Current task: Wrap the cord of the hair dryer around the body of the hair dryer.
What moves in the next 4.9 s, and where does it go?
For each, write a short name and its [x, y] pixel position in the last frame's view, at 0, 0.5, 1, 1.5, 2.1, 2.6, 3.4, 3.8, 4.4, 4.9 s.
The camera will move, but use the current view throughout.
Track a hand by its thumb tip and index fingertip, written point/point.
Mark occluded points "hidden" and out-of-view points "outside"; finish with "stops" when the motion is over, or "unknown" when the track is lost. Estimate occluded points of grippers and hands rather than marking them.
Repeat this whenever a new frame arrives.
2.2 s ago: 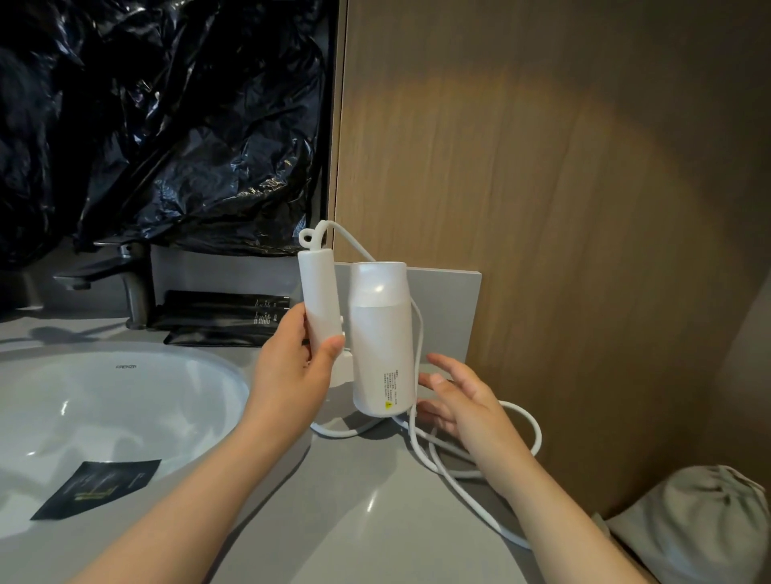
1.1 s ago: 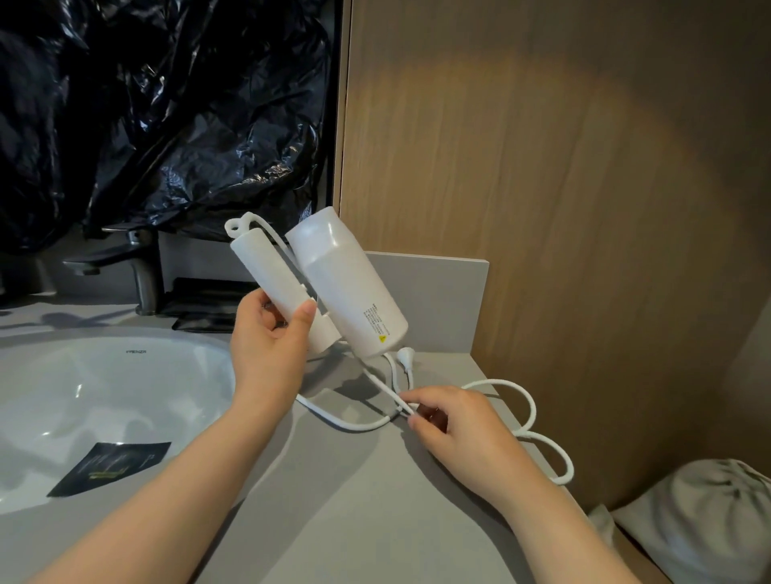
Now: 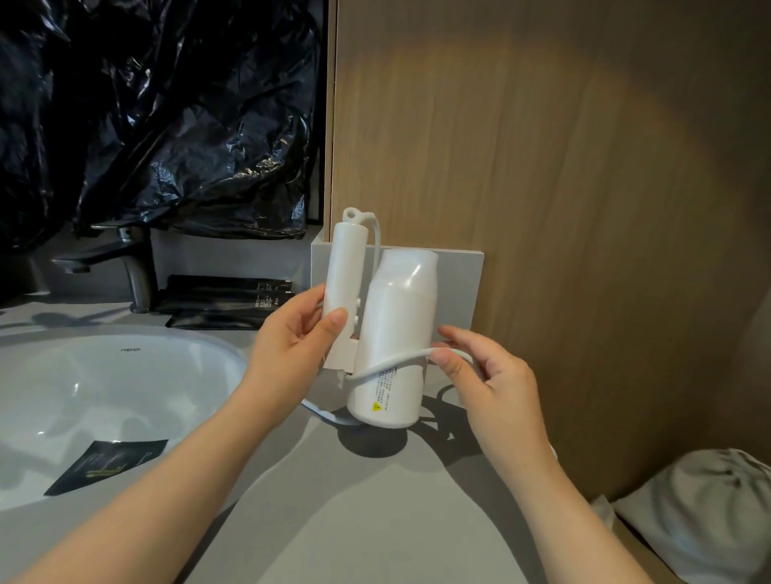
white folding hair dryer with cord: [388, 331] [398, 331] [395, 330] [410, 336] [395, 334] [394, 331] [368, 333] [356, 332] stops
left hand: [341, 313]/[351, 286] [353, 303]/[360, 288] [409, 397]/[375, 282] [420, 404]/[383, 295] [405, 397]/[389, 312] [406, 369]/[405, 325] [377, 336]/[370, 311] [369, 333]/[352, 308] [365, 340]/[352, 299] [367, 340]/[359, 306]
right hand: [440, 352]/[433, 325] [439, 343]/[437, 317] [446, 346]/[440, 316] [446, 347]/[440, 309] [424, 360]/[428, 308] [436, 354]/[427, 330] [440, 355]/[436, 324] [444, 369]/[435, 382] [565, 352]/[581, 321] [520, 345]/[557, 344]

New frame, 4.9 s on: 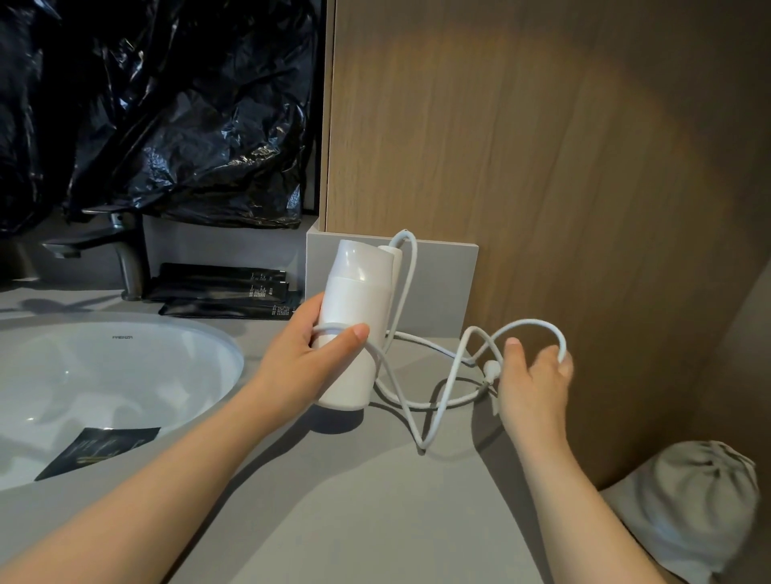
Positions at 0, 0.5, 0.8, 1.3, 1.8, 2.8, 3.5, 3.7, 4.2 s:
white folding hair dryer with cord: [355, 321] [355, 320] [353, 316] [357, 319] [371, 329] [391, 332] [392, 330] [398, 327] [398, 326]
left hand: [362, 328]/[354, 295] [362, 318]/[341, 298] [349, 310]/[340, 298] [362, 306]/[350, 302] [358, 317]/[366, 318] [362, 309]/[375, 301] [359, 311]/[353, 308] [417, 386]/[370, 289] [400, 369]/[371, 288]
right hand: [512, 336]/[548, 336] [408, 362]/[407, 346] [459, 358]/[470, 401] [382, 398]/[379, 373] [427, 360]/[419, 341] [436, 339]/[424, 343] [443, 337]/[433, 332] [449, 332]/[435, 334] [463, 333]/[441, 324]

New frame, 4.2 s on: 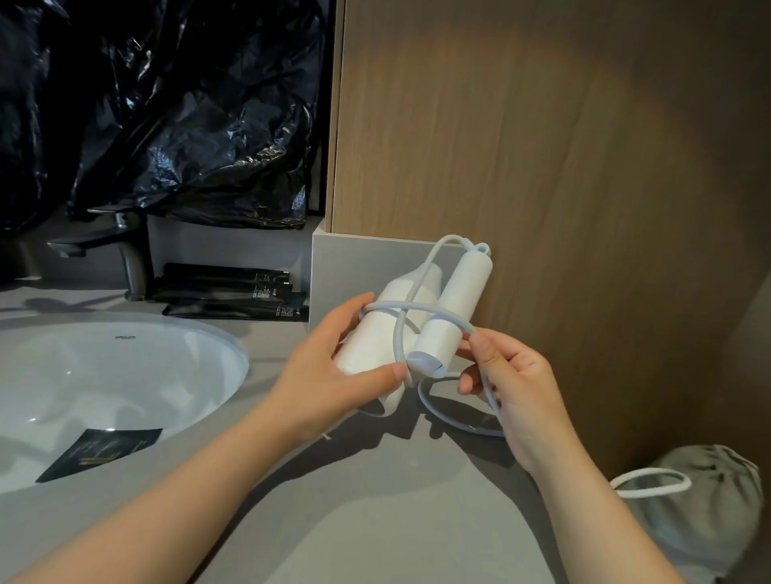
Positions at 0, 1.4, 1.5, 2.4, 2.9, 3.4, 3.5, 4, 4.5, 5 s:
white folding hair dryer with cord: [407, 328] [405, 316] [407, 313] [422, 303] [424, 298] [403, 305] [406, 310] [391, 325] [349, 297] [331, 294]
left hand: [410, 372]/[379, 289] [393, 350]/[363, 304] [394, 350]/[363, 301] [409, 333]/[369, 305] [409, 333]/[363, 286] [384, 315]/[363, 306] [393, 324]/[366, 311] [391, 332]/[357, 344] [361, 310]/[300, 307] [342, 301]/[283, 313]
right hand: [473, 335]/[450, 326] [466, 334]/[425, 371] [467, 335]/[427, 381] [447, 347]/[439, 321] [452, 347]/[439, 331] [449, 345]/[442, 310] [450, 350]/[443, 313] [418, 369]/[425, 319] [444, 349]/[440, 354] [459, 422]/[463, 426]

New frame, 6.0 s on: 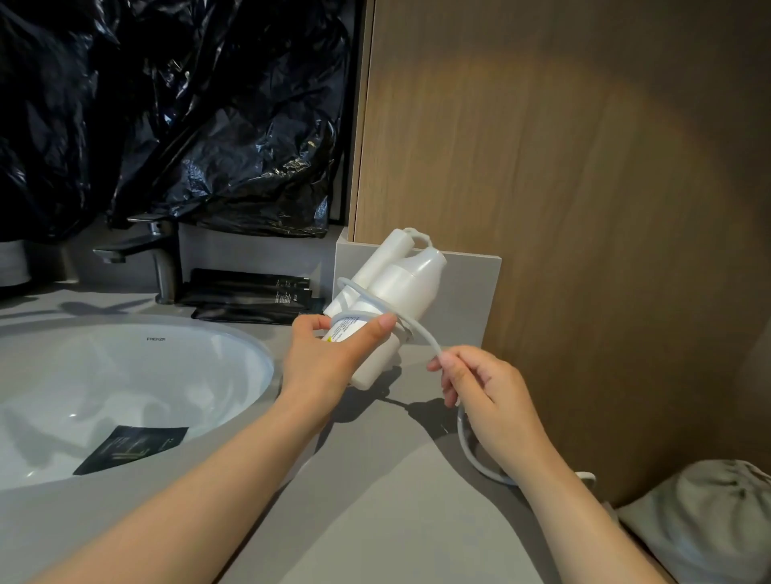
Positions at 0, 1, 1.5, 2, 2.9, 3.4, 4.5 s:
white folding hair dryer with cord: [383, 303] [421, 308] [429, 308] [431, 315] [424, 312] [406, 307] [395, 313]
left hand: [393, 321]/[342, 319] [431, 360]/[381, 318] [418, 350]/[403, 326] [415, 348]/[407, 338] [430, 355]/[393, 292] [416, 341]/[380, 294] [396, 342]/[365, 299]
right hand: [448, 356]/[425, 367] [463, 345]/[450, 317] [469, 346]/[470, 314] [465, 347]/[458, 314] [459, 355]/[462, 315] [438, 391]/[498, 327] [512, 352]/[498, 334]

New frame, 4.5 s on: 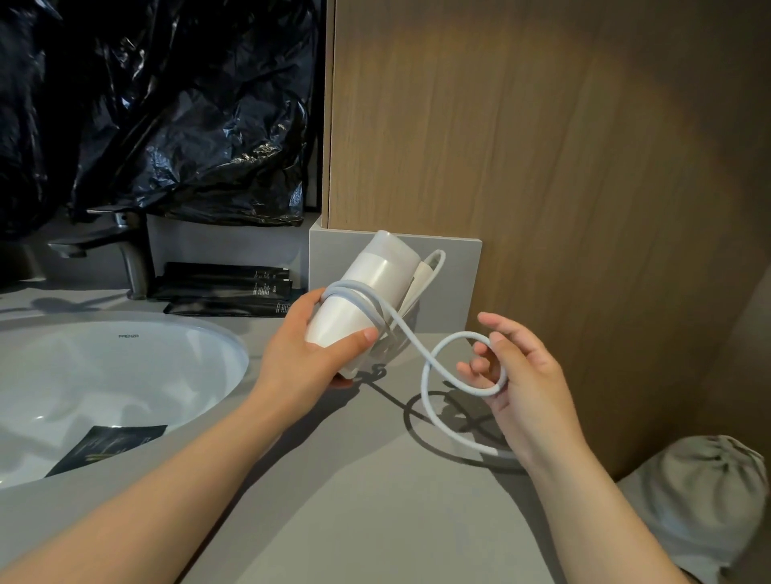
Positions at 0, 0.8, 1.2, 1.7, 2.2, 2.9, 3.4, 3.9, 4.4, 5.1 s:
white folding hair dryer with cord: [366, 300] [357, 297] [342, 287] [344, 289] [391, 294] [407, 302] [426, 307] [433, 307] [426, 296] [418, 303]
left hand: [368, 330]/[336, 286] [362, 326]/[328, 285] [343, 309]/[318, 280] [342, 311]/[324, 283] [374, 322]/[373, 294] [364, 299]/[356, 317] [399, 343]/[377, 313] [413, 347]/[388, 322] [415, 341]/[378, 309] [386, 322]/[400, 329]
right hand: [488, 336]/[474, 318] [450, 357]/[418, 365] [427, 375]/[425, 387] [465, 338]/[469, 413] [454, 341]/[438, 328] [445, 357]/[440, 324] [462, 324]/[463, 322] [494, 327]/[455, 308] [497, 313]/[464, 325] [455, 332]/[427, 357]

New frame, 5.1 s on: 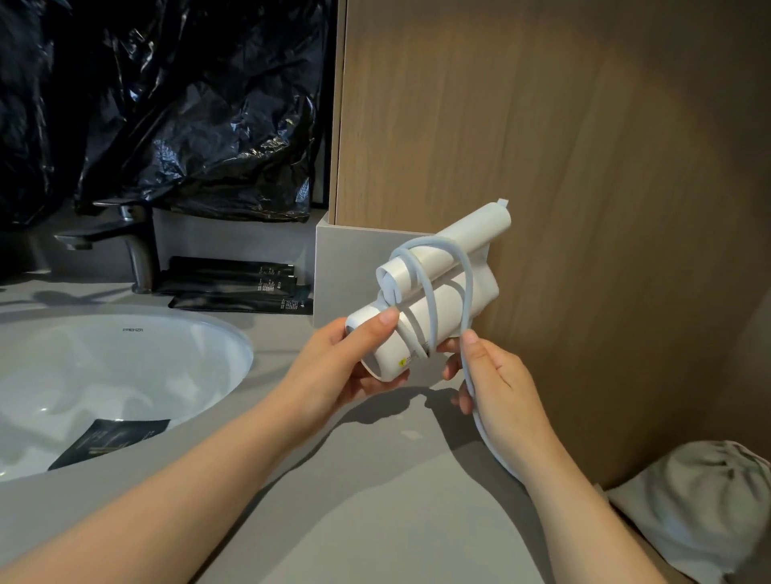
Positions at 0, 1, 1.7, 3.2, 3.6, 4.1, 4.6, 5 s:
left hand: [395, 320]/[408, 328] [362, 285]/[396, 301] [418, 342]/[384, 298] [386, 306]/[396, 310] [379, 293]/[405, 311] [429, 354]/[392, 317] [371, 297]/[388, 321] [373, 294]/[392, 316]
right hand: [463, 332]/[434, 356] [460, 330]/[427, 316] [465, 329]/[444, 311] [460, 332]/[435, 341] [459, 333]/[441, 324] [468, 332]/[451, 345] [451, 350]/[450, 334] [448, 364]/[463, 331]

